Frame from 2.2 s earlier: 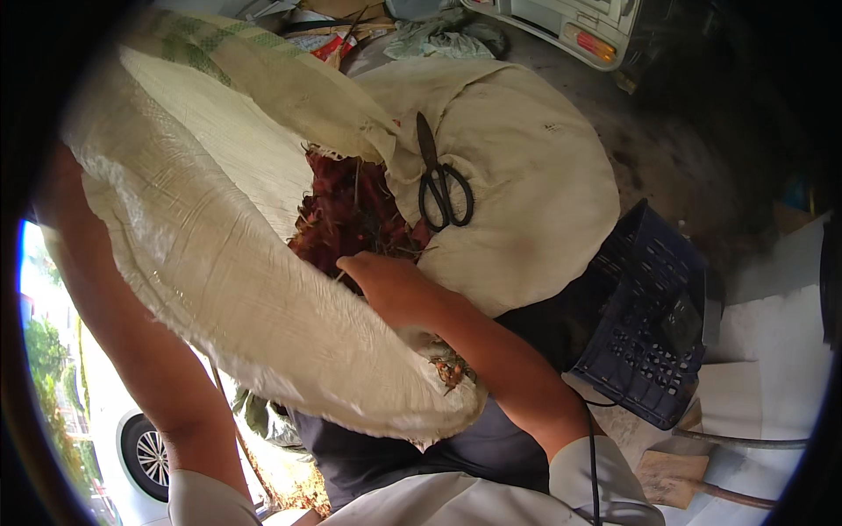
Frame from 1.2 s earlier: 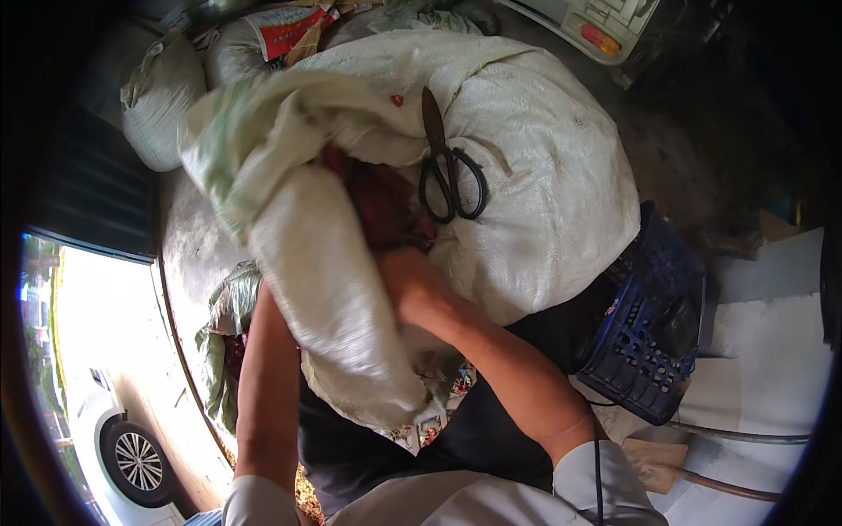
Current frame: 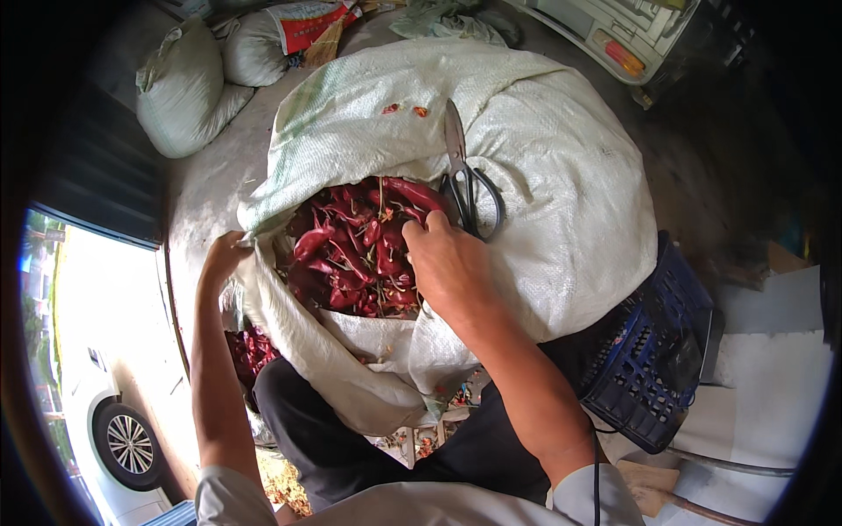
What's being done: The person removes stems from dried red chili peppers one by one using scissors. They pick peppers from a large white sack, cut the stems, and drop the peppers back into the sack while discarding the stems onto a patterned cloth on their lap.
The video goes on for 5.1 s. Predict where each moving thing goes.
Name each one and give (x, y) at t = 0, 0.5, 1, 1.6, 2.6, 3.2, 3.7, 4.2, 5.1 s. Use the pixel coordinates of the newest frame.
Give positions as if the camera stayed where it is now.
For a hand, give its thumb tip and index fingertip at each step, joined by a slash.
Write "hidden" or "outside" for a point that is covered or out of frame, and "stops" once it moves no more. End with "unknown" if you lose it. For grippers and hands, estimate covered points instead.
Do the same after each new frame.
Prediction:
dried red chili pepper: hidden (407, 253) (391, 249) (387, 241) hidden hidden hidden hidden hidden
dried red chili pepper: hidden hidden hidden hidden (378, 252) (384, 236) hidden hidden hidden
dried red chili pepper: hidden hidden hidden hidden hidden hidden (384, 251) (314, 244) hidden
bunch of chili stems: hidden hidden hidden hidden hidden (414, 223) (426, 218) (439, 213) hidden
left hand: (249, 254)/(243, 235) (405, 261)/(398, 211) (403, 259)/(394, 235) (397, 245)/(391, 241) (376, 289)/(381, 255) (395, 259)/(390, 231) (397, 267)/(391, 242) (318, 215)/(316, 212) (384, 262)/(385, 228)
right hand: (416, 252)/(419, 242) (413, 235)/(407, 225) (395, 235)/(409, 239) (399, 217)/(402, 227) (390, 224)/(391, 248) (401, 238)/(417, 239) (395, 245)/(414, 253) (451, 187)/(432, 199) (375, 245)/(396, 248)

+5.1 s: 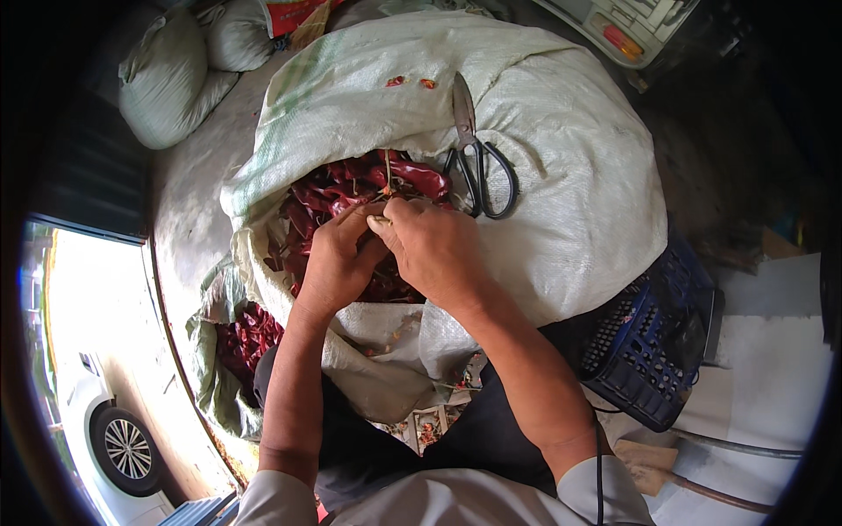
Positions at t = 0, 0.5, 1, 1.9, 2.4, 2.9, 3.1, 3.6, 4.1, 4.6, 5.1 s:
dried red chili pepper: (370, 241) (383, 255) (382, 273) (323, 224) hidden hidden hidden hidden hidden hidden hidden
dried red chili pepper: hidden hidden hidden hidden hidden hidden (401, 221) (370, 211) (362, 228) (366, 222) (369, 234)
bunch of chili stems: hidden hidden hidden (451, 195) hidden hidden hidden hidden hidden hidden (386, 189)
left hand: (385, 241)/(386, 205) (389, 236)/(386, 212) (386, 231)/(387, 213) (334, 173)/(327, 175) (306, 186)/(312, 185) (340, 228)/(335, 207) (338, 224)/(335, 203) (352, 232)/(352, 209) (353, 215)/(354, 187) (368, 211)/(365, 198) (378, 204)/(375, 185)
right hand: (378, 223)/(400, 226) (383, 209)/(406, 216) (379, 208)/(402, 218) (466, 155)/(441, 173) (396, 218)/(400, 225) (393, 207)/(403, 197) (405, 183)/(418, 174) (380, 198)/(389, 195) (390, 188)/(405, 193) (374, 198)/(390, 203) (394, 183)/(390, 191)

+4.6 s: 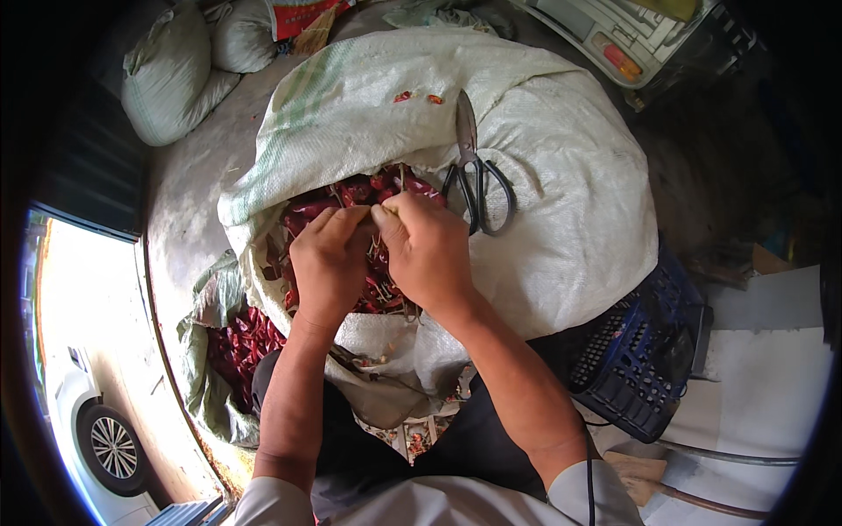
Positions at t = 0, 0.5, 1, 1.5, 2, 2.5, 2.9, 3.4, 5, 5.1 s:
green woven sack: (230, 350) (230, 350) (230, 350) (230, 350) (232, 376) (237, 363) (241, 360) (252, 362) (232, 356) (232, 356)
bunch of chili stems: hidden (388, 204) (360, 241) (428, 221) (440, 222) (440, 228) (433, 278) hidden hidden hidden
left hand: (368, 224)/(365, 210) (379, 217)/(376, 199) (279, 296)/(276, 285) (259, 353)/(243, 354) (286, 365)/(290, 368) (251, 371)/(248, 371) (312, 365)/(301, 348) (323, 403)/(314, 396) (357, 213)/(356, 206) (353, 213)/(352, 207)
right hand: (376, 212)/(391, 217) (396, 198)/(391, 205) (388, 226)/(375, 231) (442, 207)/(424, 221) (453, 211)/(436, 223) (452, 219)/(438, 229) (439, 268)/(430, 272) (427, 427)/(420, 416) (395, 254)/(415, 243) (393, 254)/(414, 242)

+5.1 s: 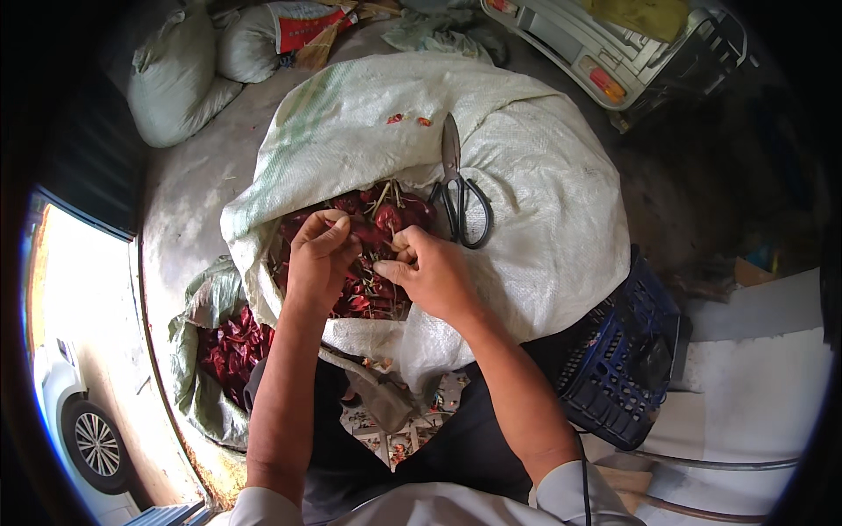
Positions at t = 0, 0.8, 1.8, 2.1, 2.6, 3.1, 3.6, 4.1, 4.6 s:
dried red chili pepper: (368, 234) (370, 260) hidden hidden hidden hidden hidden hidden hidden
dried red chili pepper: hidden hidden (333, 259) (338, 257) (329, 258) (280, 251) hidden hidden hidden
dried red chili pepper: hidden hidden hidden hidden hidden hidden (353, 240) (348, 261) (353, 267)
left hand: (346, 222)/(345, 216) (375, 266)/(377, 244) (309, 244)/(315, 237) (298, 236)/(302, 243) (333, 247)/(333, 240) (302, 236)/(301, 232) (351, 252)/(349, 222) (359, 263)/(361, 236) (367, 268)/(364, 265)
right hand: (380, 261)/(400, 251) (384, 248)/(390, 253) (344, 276)/(357, 270) (356, 264)/(358, 264) (361, 265)/(367, 265) (362, 249)/(363, 247) (368, 245)/(375, 248) (364, 250)/(379, 248) (379, 244)/(378, 253)

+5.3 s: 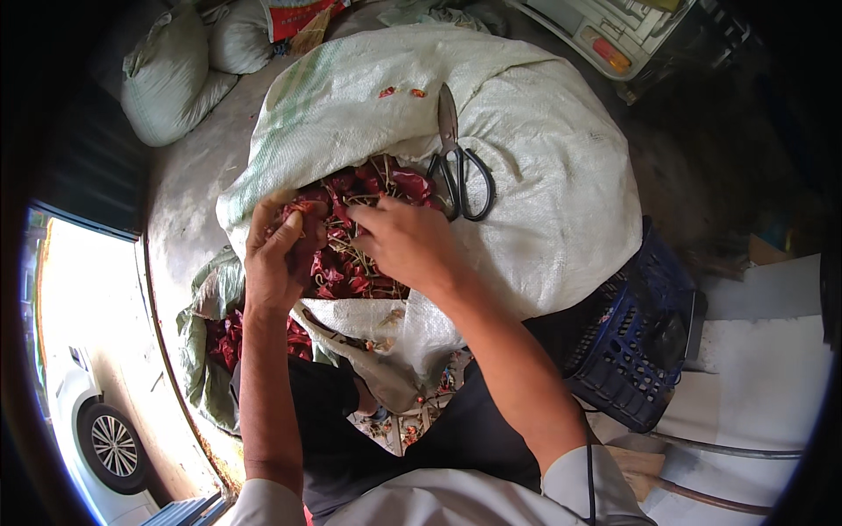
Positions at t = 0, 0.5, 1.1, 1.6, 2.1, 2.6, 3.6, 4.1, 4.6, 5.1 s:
dried red chili pepper: hidden (369, 227) (355, 241) (360, 239) (352, 228) (272, 244) hidden hidden hidden hidden
dried red chili pepper: hidden hidden hidden hidden hidden hidden (336, 238) (346, 237) (352, 240) (353, 250)
bunch of chili stems: hidden hidden hidden hidden (408, 182) hidden hidden hidden hidden (373, 210)
left hand: (299, 216)/(299, 188) (357, 238)/(351, 206) (363, 250)/(362, 220) (367, 244)/(363, 224) (334, 216)/(342, 213) (257, 206)/(259, 202) (344, 237)/(340, 225) (352, 242)/(351, 226) (355, 235)/(354, 223) (352, 232)/(356, 225)
right hand: (369, 243)/(371, 227) (383, 207)/(385, 210) (369, 233)/(380, 226) (371, 221)/(377, 222) (427, 176)/(419, 177) (365, 232)/(375, 235) (350, 240)/(364, 229) (358, 224)/(369, 226) (365, 223)/(371, 225) (385, 200)/(379, 209)

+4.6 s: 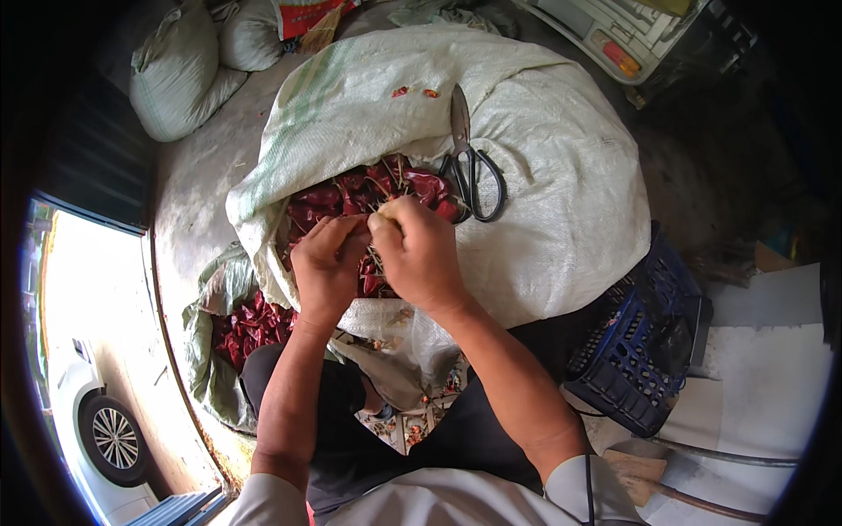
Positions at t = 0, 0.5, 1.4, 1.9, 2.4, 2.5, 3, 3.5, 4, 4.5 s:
dried red chili pepper: hidden hidden hidden (361, 222) (368, 233) (369, 234) (352, 252) hidden hidden hidden
bunch of chili stems: hidden (383, 207) (433, 210) hidden hidden hidden (447, 164) (398, 205) (409, 221) hidden
left hand: (364, 232)/(363, 220) (361, 229)/(366, 222) (316, 218)/(311, 206) (352, 243)/(353, 228) (368, 242)/(369, 215) (365, 237)/(367, 215) (357, 227)/(357, 217) (217, 292)/(207, 276) (317, 225)/(314, 214) (359, 249)/(356, 230)
right hand: (375, 221)/(380, 222) (395, 197)/(389, 207) (434, 192)/(421, 192) (372, 210)/(375, 229) (378, 219)/(392, 222) (377, 217)/(391, 218) (455, 158)/(444, 165) (411, 193)/(402, 185) (400, 195)/(390, 190) (359, 228)/(375, 226)

